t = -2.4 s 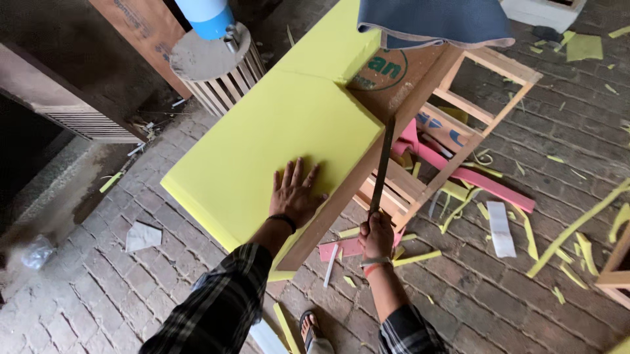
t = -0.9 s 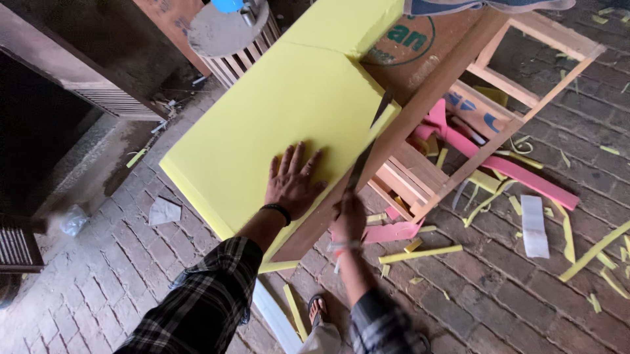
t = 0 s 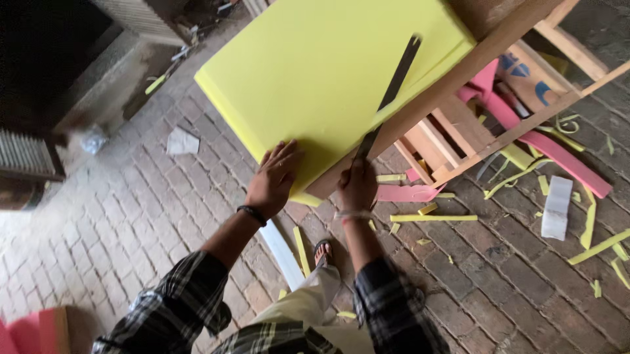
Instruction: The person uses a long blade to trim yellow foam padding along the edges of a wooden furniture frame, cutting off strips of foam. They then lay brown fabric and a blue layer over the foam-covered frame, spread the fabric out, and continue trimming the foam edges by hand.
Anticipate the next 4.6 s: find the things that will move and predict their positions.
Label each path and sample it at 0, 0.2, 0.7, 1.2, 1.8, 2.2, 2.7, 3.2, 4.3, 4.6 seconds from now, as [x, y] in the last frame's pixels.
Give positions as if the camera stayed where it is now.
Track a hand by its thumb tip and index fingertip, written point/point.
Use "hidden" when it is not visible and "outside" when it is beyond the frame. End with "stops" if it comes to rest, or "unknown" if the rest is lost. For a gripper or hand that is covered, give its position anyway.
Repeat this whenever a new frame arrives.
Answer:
long metal blade: [389, 98] [344, 165] [326, 168] [302, 145] [299, 184] [301, 177] [269, 158] [267, 154] [275, 167] [271, 165]
thin yellow foam strip: [428, 77] [428, 77] [428, 77] [428, 77] [428, 77] [358, 127] [328, 143] [293, 159] [286, 189] [284, 190]
left hand: [292, 172]/[304, 149] [276, 182]/[269, 157] [275, 217]/[272, 206] [275, 244]/[274, 234] [274, 222]/[271, 217] [275, 188]/[270, 185] [267, 183]/[262, 180] [261, 180]/[258, 178] [271, 217]/[269, 214] [268, 216]/[265, 213]
right hand: [350, 169]/[344, 176] [325, 205]/[319, 208] [310, 211]/[307, 215] [293, 218]/[296, 212] [316, 222]/[317, 227] [327, 204]/[327, 203] [322, 196]/[321, 194] [329, 192]/[328, 188] [323, 186]/[323, 179] [331, 190]/[327, 183]

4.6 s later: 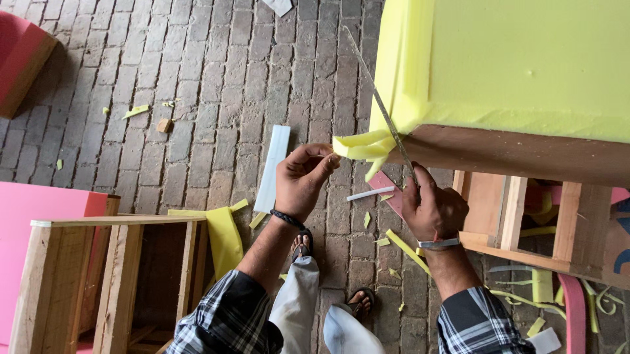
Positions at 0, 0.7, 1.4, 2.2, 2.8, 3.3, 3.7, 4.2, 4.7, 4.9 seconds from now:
long metal blade: [382, 108] [394, 161] [387, 174] [395, 204] [434, 122] outside outside [533, 1] outside outside
thin yellow foam strip: [364, 147] [342, 150] [321, 157] [297, 167] [237, 218] hidden hidden hidden hidden hidden
left hand: [332, 161]/[331, 154] [309, 160]/[308, 152] [280, 164]/[278, 162] [251, 168]/[251, 168] [219, 195]/[220, 183] [365, 44]/[375, 46] [407, 18]/[412, 7] [392, 17]/[400, 16] [545, 58]/[553, 64] [574, 86]/[582, 90]
right hand: [416, 196]/[421, 187] [412, 209]/[417, 199] [401, 219]/[405, 209] [406, 239]/[410, 228] [432, 237]/[442, 210] outside [455, 3]/outside [500, 99]/[515, 83] outside outside

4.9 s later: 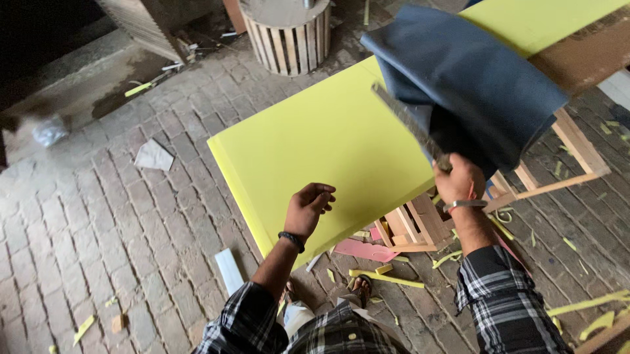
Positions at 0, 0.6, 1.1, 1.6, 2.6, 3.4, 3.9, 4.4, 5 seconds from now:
long metal blade: [408, 123] [324, 149] [374, 113] [535, 33] [459, 70] [364, 109] hidden hidden [416, 104]
brown fabric with blue backing: [465, 88] [418, 137] [407, 145] [399, 134] [402, 147] [395, 139] [423, 100] [462, 56] [425, 100]
left hand: [325, 193]/[331, 190] [336, 167]/[328, 159] [343, 171]/[330, 146] [271, 195]/[263, 178] [284, 194]/[266, 169] [381, 153]/[386, 148] [314, 142]/[317, 131] [248, 147]/[242, 138] [222, 170]/[212, 160]
right hand: [431, 160]/[441, 157] [353, 203]/[353, 205] [406, 158]/[417, 155] [526, 94]/[534, 94] [448, 118]/[456, 118] [386, 157]/[391, 141] [520, 38]/[514, 44] outside [415, 133]/[404, 129]

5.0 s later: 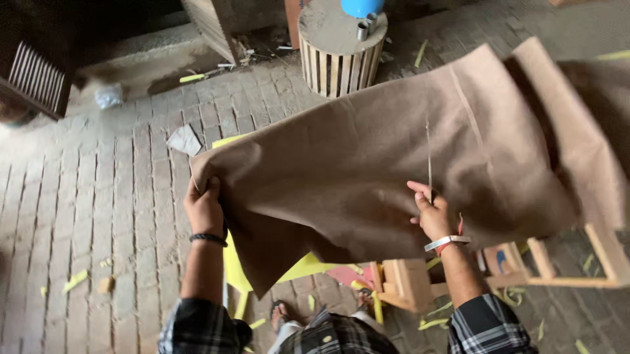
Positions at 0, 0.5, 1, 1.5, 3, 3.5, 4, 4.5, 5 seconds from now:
long metal blade: [429, 162] [409, 217] [446, 211] [333, 159] [242, 146] [236, 152] [236, 149] [240, 151] [242, 153]
brown fabric with blue backing: [433, 162] [384, 172] [354, 164] [362, 154] [337, 160] stops
left hand: [215, 179]/[209, 167] [236, 231]/[241, 234] [269, 198]/[248, 168] [287, 231]/[299, 223] [241, 206]/[244, 188] [251, 221]/[250, 199] [243, 208]/[248, 195] [240, 191]/[246, 182] [244, 193]/[250, 188]
right hand: [421, 191]/[412, 184] [395, 233]/[390, 225] [424, 233]/[417, 227] [327, 220]/[327, 209] [254, 186]/[260, 176] [251, 187]/[255, 171] [249, 187]/[255, 171] [252, 191]/[258, 177] [253, 194]/[261, 182]

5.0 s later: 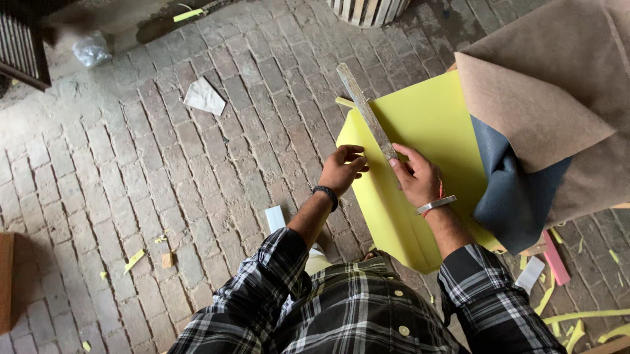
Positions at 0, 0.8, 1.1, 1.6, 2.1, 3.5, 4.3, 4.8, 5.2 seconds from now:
long metal blade: [366, 113] [480, 120] [507, 175] [550, 185] [587, 238] outside outside outside outside
brown fabric with blue backing: [551, 113] [551, 113] outside outside outside [510, 190] [484, 186] [478, 191] [480, 191]
left hand: [362, 159]/[361, 151] [368, 164]/[370, 156] [419, 177]/[422, 167] [494, 156]/[517, 136] [437, 61]/[449, 69] [331, 122]/[341, 120] [331, 136]/[330, 144] [345, 149]/[350, 146] [342, 140]/[348, 138]
right hand: [391, 162]/[393, 146] [460, 195]/[469, 194] [472, 217]/[494, 216] [491, 229]/[497, 224] [508, 253]/[511, 256] outside outside [416, 343]/[407, 340] [417, 345]/[409, 347]

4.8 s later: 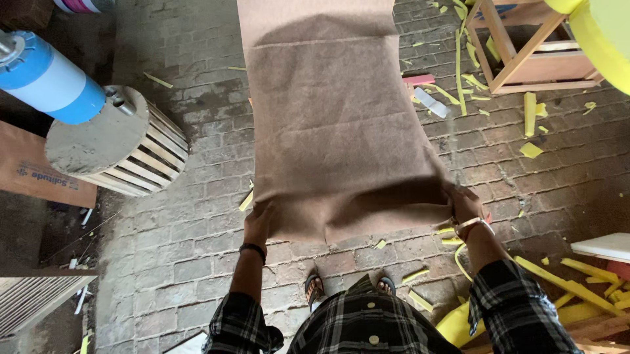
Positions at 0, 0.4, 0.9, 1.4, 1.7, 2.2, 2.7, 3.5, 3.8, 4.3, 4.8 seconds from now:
long metal blade: [474, 151] [460, 152] [562, 123] [461, 188] [449, 173] [448, 139] [475, 132] [397, 146] [359, 153] [363, 148] [357, 144]
brown fabric with blue backing: [335, 108] [335, 107] [338, 88] [344, 126] [343, 137] [337, 118] [337, 109] [345, 132] [343, 128] [341, 125] [337, 125]
left hand: [275, 198]/[273, 195] [267, 198]/[266, 194] [235, 206]/[237, 216] [273, 250]/[276, 242] [285, 238]/[266, 227] [269, 194]/[245, 189] [259, 182]/[262, 186] [322, 236]/[313, 227] [337, 208]/[328, 202] [334, 204]/[334, 200] [311, 215]/[311, 212]
right hand: [444, 181]/[443, 188] [447, 181]/[449, 188] [501, 174]/[500, 172] [455, 220]/[459, 229] [436, 214]/[446, 218] [434, 176]/[441, 165] [450, 153]/[452, 153] [413, 181]/[419, 177] [387, 185]/[389, 161] [385, 184]/[389, 165] [380, 179]/[385, 158]

